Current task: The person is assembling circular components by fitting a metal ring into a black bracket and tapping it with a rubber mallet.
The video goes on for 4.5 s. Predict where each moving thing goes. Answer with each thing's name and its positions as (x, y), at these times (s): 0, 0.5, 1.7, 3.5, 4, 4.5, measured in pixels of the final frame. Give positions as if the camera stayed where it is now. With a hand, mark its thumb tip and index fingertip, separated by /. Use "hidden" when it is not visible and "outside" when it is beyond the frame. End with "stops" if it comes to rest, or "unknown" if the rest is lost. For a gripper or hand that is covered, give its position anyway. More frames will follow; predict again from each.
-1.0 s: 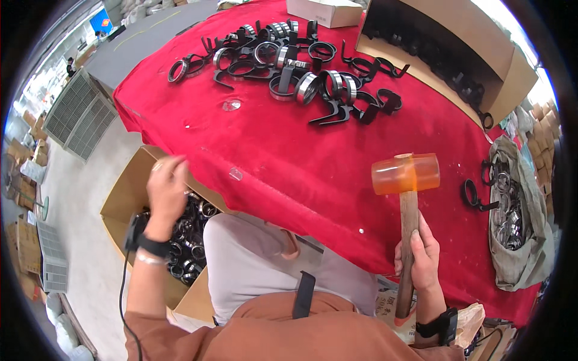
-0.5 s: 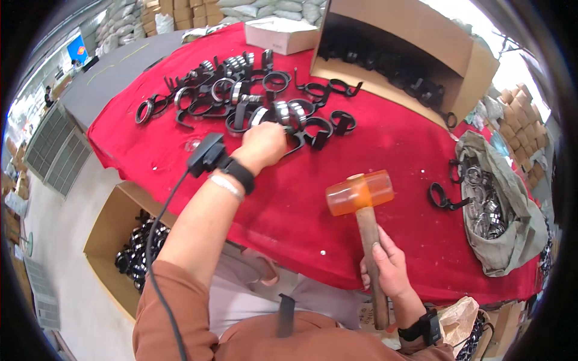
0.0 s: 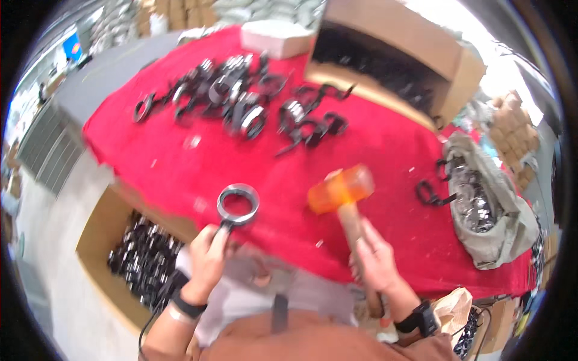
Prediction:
orange rubber mallet with wooden handle: (348, 210) (292, 234) (262, 129) (300, 193) (257, 184) (256, 185)
black bracket with metal ring: (237, 207) (240, 206) (240, 209) (237, 219) stops
left hand: (227, 225)/(230, 237) (236, 227)/(243, 238) (231, 209)/(241, 226) (227, 212)/(230, 230) stops
right hand: (359, 245)/(363, 220) (319, 266)/(316, 233) (282, 189)/(278, 153) (314, 215)/(311, 191) (273, 204)/(268, 170) (270, 206)/(264, 173)

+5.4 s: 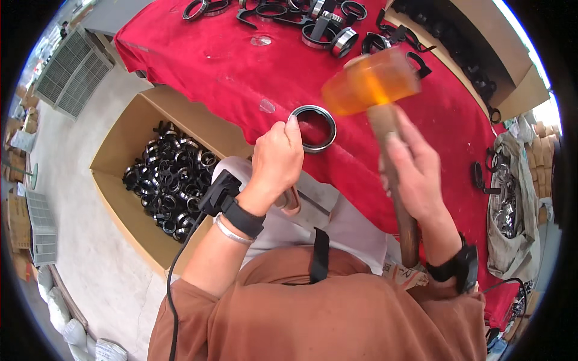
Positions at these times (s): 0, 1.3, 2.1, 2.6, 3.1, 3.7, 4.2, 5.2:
orange rubber mallet with wooden handle: (381, 112) (428, 154) (426, 155) (421, 152) (425, 155) (421, 156) (437, 48) (397, 63)
black bracket with metal ring: (312, 129) (285, 144) (251, 173) hidden hidden hidden hidden hidden
black bracket with metal ring: (376, 44) (376, 44) (376, 44) (376, 44) (371, 70) (318, 117) (314, 120) (313, 122)
left hand: (294, 118)/(289, 138) (265, 129)/(287, 150) (237, 153)/(252, 159) (250, 100)/(250, 99) (368, 89)/(361, 92) (297, 139)/(302, 155) (303, 123)/(307, 142) (294, 122)/(301, 140)
right hand: (395, 136)/(390, 106) (431, 176)/(433, 154) (431, 172)/(427, 155) (428, 170)/(421, 154) (430, 174)/(422, 156) (409, 195)/(424, 152) (434, 93)/(439, 49) (408, 89)/(401, 62)

